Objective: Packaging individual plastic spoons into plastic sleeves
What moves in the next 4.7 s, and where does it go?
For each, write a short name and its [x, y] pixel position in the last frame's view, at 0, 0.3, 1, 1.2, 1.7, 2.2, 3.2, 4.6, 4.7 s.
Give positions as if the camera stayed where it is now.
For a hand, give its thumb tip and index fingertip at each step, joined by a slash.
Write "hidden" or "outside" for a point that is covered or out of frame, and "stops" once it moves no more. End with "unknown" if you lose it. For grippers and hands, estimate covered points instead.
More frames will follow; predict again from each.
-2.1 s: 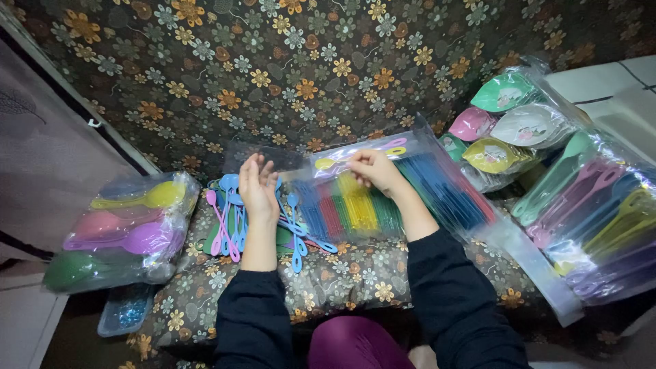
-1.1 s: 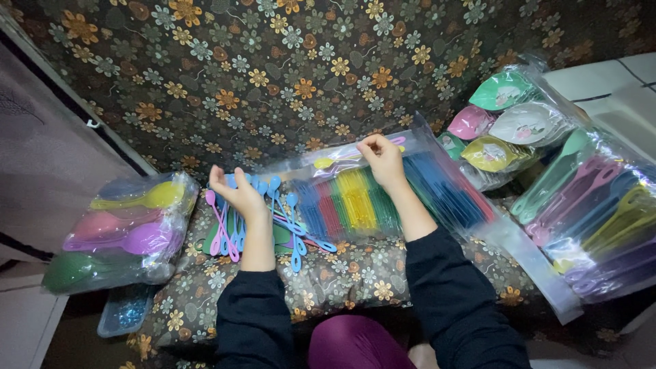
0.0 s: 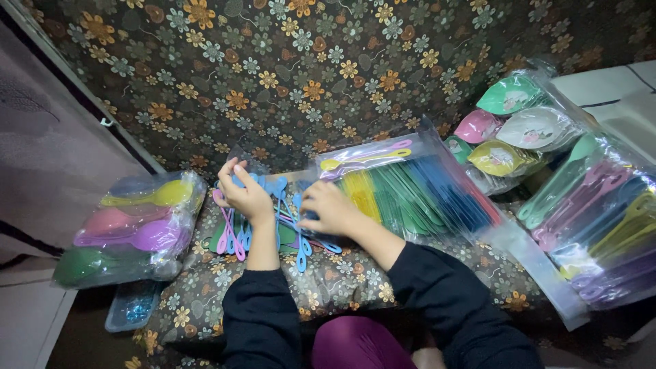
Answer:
green plastic spatula set: hidden hidden hidden hidden [288, 219] [357, 112] [385, 135] [371, 142] [368, 143]
clear plastic sleeve: [246, 159] [247, 160] [245, 162] [232, 166] [206, 182] [307, 196] [328, 196] [323, 200] [323, 200]
left hand: [235, 166]/[238, 161] [236, 166]/[239, 160] [234, 166]/[238, 160] [226, 171]/[227, 164] [192, 183]/[189, 180] [319, 183]/[319, 182] [333, 193]/[332, 198] [332, 188]/[332, 187] [330, 186]/[330, 185]
right hand: [300, 224]/[304, 214] [300, 230]/[308, 222] [289, 246]/[290, 231] [288, 239]/[288, 233] [298, 201]/[301, 203] [390, 132]/[395, 135] [360, 152]/[364, 138] [350, 162]/[347, 153] [347, 163]/[345, 155]

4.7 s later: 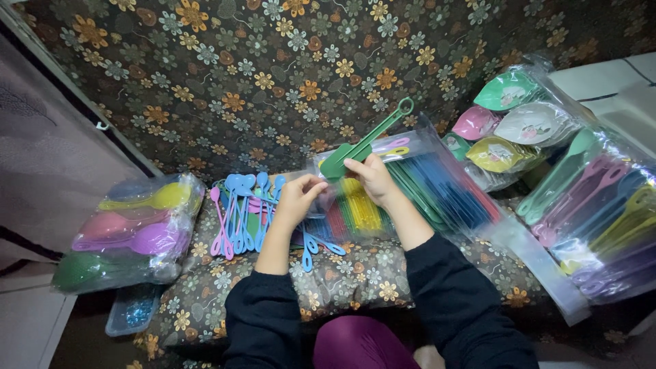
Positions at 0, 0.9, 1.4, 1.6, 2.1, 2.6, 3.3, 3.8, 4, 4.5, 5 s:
green plastic spatula set: [364, 141] [349, 152] [356, 161] [356, 162] [345, 167] [345, 152] [344, 159] [345, 167] [343, 169] [339, 170] [332, 174]
clear plastic sleeve: [320, 200] [318, 203] [324, 204] [323, 204] [322, 184] [324, 161] [331, 164] [335, 170] [332, 171] [330, 173] [323, 176]
left hand: [326, 185]/[326, 185] [325, 189]/[322, 187] [330, 192]/[327, 191] [330, 195]/[328, 193] [330, 186]/[325, 178] [327, 184]/[328, 175] [330, 187]/[299, 150] [333, 198]/[310, 165] [334, 198]/[309, 164] [332, 197]/[309, 160] [333, 195]/[311, 157]
right hand: [343, 162]/[341, 154] [360, 147]/[363, 135] [388, 133]/[412, 113] [387, 134]/[403, 113] [383, 136]/[387, 130] [397, 134]/[402, 120] [393, 136]/[394, 127] [400, 131]/[384, 135] [393, 133]/[381, 136] [378, 138]/[380, 139] [363, 145]/[363, 151]

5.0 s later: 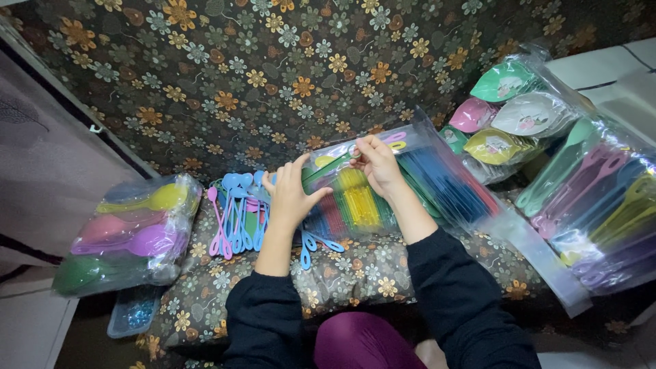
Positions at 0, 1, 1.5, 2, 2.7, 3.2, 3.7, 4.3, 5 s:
green plastic spatula set: [328, 170] [324, 144] [293, 156] [282, 161] [278, 161] [276, 160] [274, 157] stops
clear plastic sleeve: [320, 173] [298, 151] [275, 157] [262, 156] [267, 157] [268, 158] [269, 157] [273, 155] [281, 158]
left hand: [330, 192]/[307, 154] [275, 163]/[247, 156] [261, 164]/[264, 170] [259, 164]/[263, 164] [275, 159]/[277, 165] [275, 161]/[280, 164] [285, 164]/[286, 163] [290, 163]/[289, 156] [291, 167]/[289, 162]
right hand: [359, 141]/[360, 147] [388, 128]/[385, 135] [353, 147]/[354, 152] [339, 166]/[339, 167] [333, 175]/[334, 170] [331, 177]/[332, 168] [332, 179]/[330, 170] stops

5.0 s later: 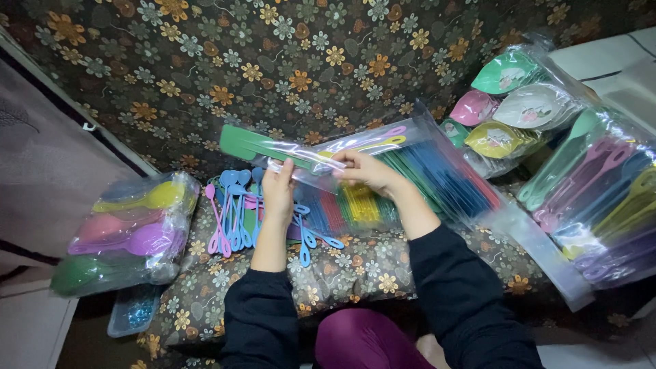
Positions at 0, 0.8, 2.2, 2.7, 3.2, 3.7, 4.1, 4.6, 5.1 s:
green plastic spatula set: [273, 151] [338, 113] hidden hidden hidden hidden hidden hidden hidden
clear plastic sleeve: [279, 155] [338, 113] hidden hidden hidden hidden hidden hidden hidden
clear plastic sleeve: hidden hidden hidden hidden hidden hidden hidden [532, 230] [438, 198]
left hand: [289, 163]/[287, 158] [333, 180]/[332, 166] [324, 176]/[327, 168] [282, 160]/[288, 155] [293, 162]/[301, 159] stops
right hand: [336, 178]/[333, 163] [361, 155]/[347, 127] [410, 192]/[402, 188] [405, 196]/[393, 185] [508, 231]/[531, 231] [500, 235]/[516, 213] [524, 259]/[548, 243] [548, 250]/[549, 244] unknown

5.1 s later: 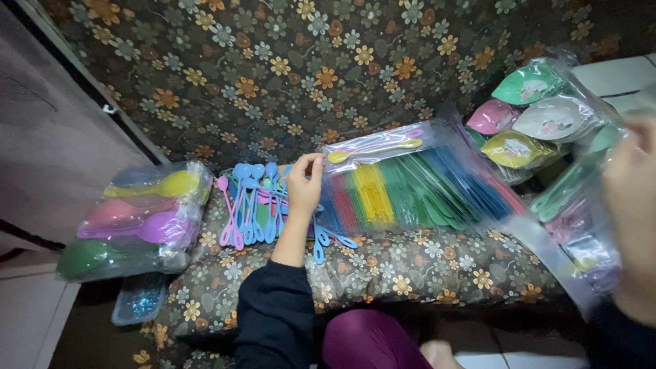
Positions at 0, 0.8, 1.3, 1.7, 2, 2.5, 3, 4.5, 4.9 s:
clear plastic sleeve: [455, 203] [314, 146] [334, 129] [279, 122] [279, 140] [285, 162] [316, 187] [275, 162] [331, 202]
blue long-handled spoon: hidden hidden hidden hidden [304, 176] [378, 144] [375, 137] [393, 125] [394, 133]
left hand: [318, 160]/[325, 158] [269, 152]/[264, 147] [272, 151]/[268, 149] [227, 163]/[209, 163] [223, 158]/[208, 160] [255, 150]/[255, 149] [314, 161]/[312, 160] [259, 152]/[257, 141] [333, 174]/[333, 170]

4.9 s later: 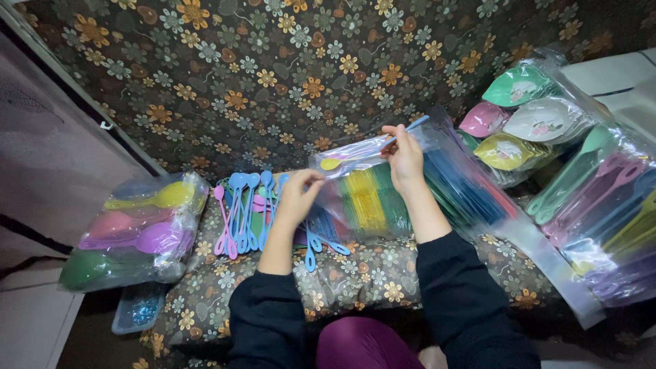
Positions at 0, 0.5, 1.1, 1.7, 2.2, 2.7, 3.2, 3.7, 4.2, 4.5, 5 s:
clear plastic sleeve: [323, 210] [345, 221] [338, 225] [329, 219] [328, 222] [328, 222] [328, 222] [346, 158] [338, 209] [332, 218] [354, 178]
blue long-handled spoon: [384, 140] [383, 144] [376, 159] [380, 146] [381, 152] [375, 153] [355, 166] [389, 143] [373, 154] [362, 167] [372, 163]
left hand: [324, 183]/[325, 179] [316, 172]/[315, 168] [311, 172]/[308, 169] [334, 183]/[333, 181] [335, 187]/[335, 180] [335, 186]/[333, 181] [334, 181]/[332, 176] [317, 173]/[317, 167] [336, 190]/[339, 186] stops
right hand: [402, 127]/[385, 129] [396, 130]/[384, 129] [389, 134]/[390, 129] [404, 130]/[399, 124] [400, 130]/[393, 125] [389, 133]/[382, 130] [361, 152]/[353, 149] [409, 130]/[407, 124] [385, 135]/[382, 125] [371, 143]/[366, 133] [395, 130]/[397, 128]

